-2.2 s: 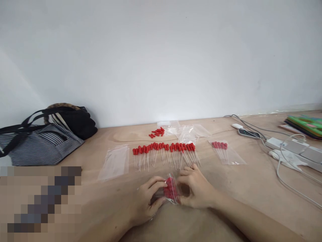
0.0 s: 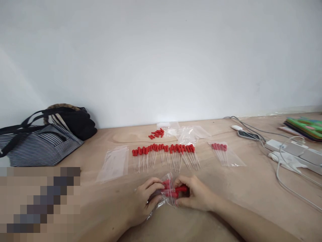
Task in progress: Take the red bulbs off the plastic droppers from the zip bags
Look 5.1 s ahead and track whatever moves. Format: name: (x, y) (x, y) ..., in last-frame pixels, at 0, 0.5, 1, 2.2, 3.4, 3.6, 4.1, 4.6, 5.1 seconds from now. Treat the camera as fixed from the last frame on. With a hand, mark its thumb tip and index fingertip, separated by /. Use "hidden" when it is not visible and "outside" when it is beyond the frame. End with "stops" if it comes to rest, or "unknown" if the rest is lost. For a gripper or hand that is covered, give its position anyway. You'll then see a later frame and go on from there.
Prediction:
small bunch of red-bulb droppers: (177, 190) (185, 181) (184, 177) (167, 152) stops
small bunch of red-bulb droppers: hidden hidden hidden (162, 191) (167, 192) (167, 191) (168, 192) (169, 193) (173, 191)
right hand: (177, 205)/(175, 194) (186, 184)/(187, 178) (180, 177)/(183, 172) (163, 144)/(168, 140) (172, 199)/(175, 191) (171, 199)/(173, 194) (172, 200)/(176, 193) (173, 204)/(177, 197) (181, 197)/(181, 195)

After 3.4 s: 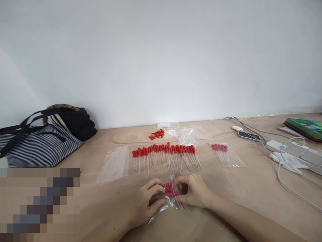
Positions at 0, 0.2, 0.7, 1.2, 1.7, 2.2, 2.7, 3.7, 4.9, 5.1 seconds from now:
small bunch of red-bulb droppers: (168, 193) (168, 193) (169, 194) (170, 194) (174, 193) (180, 184) (179, 153) (177, 155) stops
red-bulb dropper: hidden hidden hidden hidden hidden (166, 187) (166, 187) (168, 186) (193, 160) (188, 153)
left hand: (162, 201)/(165, 197) (163, 201)/(166, 196) (163, 202)/(166, 196) (163, 201)/(166, 195) (162, 201)/(167, 194) (161, 199)/(165, 193) (160, 201)/(165, 194) (161, 200)/(166, 195) (158, 192)/(165, 193) (156, 193)/(158, 196)
right hand: (173, 200)/(176, 193) (172, 200)/(174, 195) (173, 201)/(177, 194) (174, 206)/(178, 198) (182, 199)/(182, 196) (181, 179)/(186, 177) (174, 146)/(178, 145) (175, 190)/(173, 187) (195, 150)/(194, 150) (187, 141)/(187, 142)

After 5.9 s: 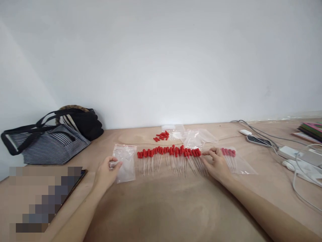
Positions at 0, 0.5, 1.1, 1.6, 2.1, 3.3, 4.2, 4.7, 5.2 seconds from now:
clear zip bag: (124, 163) (110, 169) stops
clear zip bag: (238, 162) (232, 159) (203, 169) (165, 207) (160, 208) (161, 214) (163, 215) (169, 209) (167, 205)
left hand: (121, 161)/(116, 161) (130, 161)/(128, 160) (166, 183)/(169, 185) (161, 182)/(163, 174) (161, 184)/(168, 178) (175, 185)/(176, 195) (177, 191)/(178, 200) (169, 212)/(174, 182) (168, 217)/(172, 186)
right hand: (202, 157)/(202, 155) (223, 156)/(238, 153) (202, 169)/(201, 166) (181, 191)/(179, 184) (175, 193)/(178, 199) (181, 202)/(180, 205) (183, 202)/(181, 202) (189, 200)/(185, 202) (178, 197)/(177, 200)

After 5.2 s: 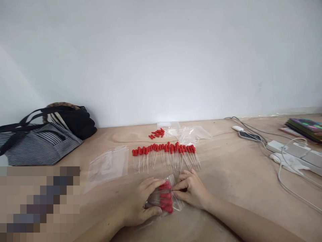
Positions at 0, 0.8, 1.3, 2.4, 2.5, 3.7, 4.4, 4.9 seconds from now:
clear zip bag: (160, 201) (164, 197) stops
small bunch of red-bulb droppers: (165, 197) (166, 193) (173, 187) (167, 152) stops
pair of red-bulb droppers: hidden hidden hidden (165, 189) (165, 189) (167, 190) (179, 184) (181, 193)
left hand: (162, 212)/(166, 183) (163, 201)/(168, 184) (162, 200)/(168, 185) (160, 204)/(166, 187) (161, 204)/(167, 187) (159, 202)/(163, 184) (158, 201)/(163, 189) (158, 201)/(162, 190)
right hand: (172, 193)/(171, 196) (172, 199)/(170, 192) (178, 191)/(178, 189) (165, 144)/(166, 145) (166, 143)/(166, 142) (170, 197)/(171, 190) (183, 179)/(184, 179) (192, 200)/(186, 195)

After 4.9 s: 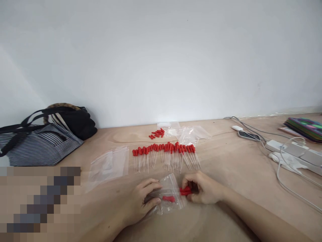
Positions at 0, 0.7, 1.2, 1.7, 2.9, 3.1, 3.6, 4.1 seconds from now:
clear zip bag: (165, 198) (166, 197) (166, 197) (166, 196) (162, 200) (158, 202) (117, 162) (113, 165)
pair of red-bulb droppers: (181, 192) (193, 154) (182, 152) (184, 156) (184, 156) (184, 156) hidden hidden
red-bulb dropper: (166, 198) (166, 198) (166, 198) (166, 198) (173, 187) (179, 176) (193, 154) (180, 150)
left hand: (158, 200)/(162, 190) (158, 200)/(163, 190) (158, 200)/(163, 190) (158, 200)/(163, 190) (159, 196)/(160, 181) (153, 191)/(150, 194) (107, 162)/(107, 160) (160, 181)/(162, 167)
right hand: (192, 200)/(186, 194) (191, 139)/(194, 144) (179, 141)/(183, 143) (181, 196)/(180, 195) (177, 187)/(177, 189) (183, 173)/(181, 173) (194, 144)/(194, 144) (177, 142)/(179, 141)

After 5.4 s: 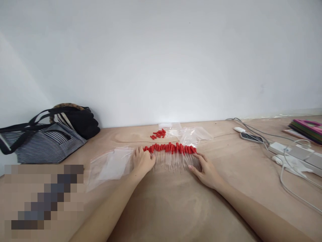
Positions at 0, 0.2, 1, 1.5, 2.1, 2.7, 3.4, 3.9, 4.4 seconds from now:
clear dropper tube: hidden hidden (172, 181) (171, 182) (168, 180) (169, 170) hidden hidden hidden
left hand: (153, 156)/(150, 159) (153, 153)/(151, 157) (171, 181)/(173, 182) (171, 181)/(170, 185) (167, 179)/(167, 184) (163, 175)/(170, 170) (170, 174)/(169, 174) (155, 165)/(155, 166) (154, 167)/(155, 169)
right hand: (191, 166)/(192, 155) (191, 165)/(192, 155) (176, 182)/(175, 180) (177, 183)/(177, 184) (179, 182)/(179, 184) (208, 152)/(212, 151) (194, 152)/(197, 160) (205, 150)/(209, 156) (198, 158)/(202, 165)

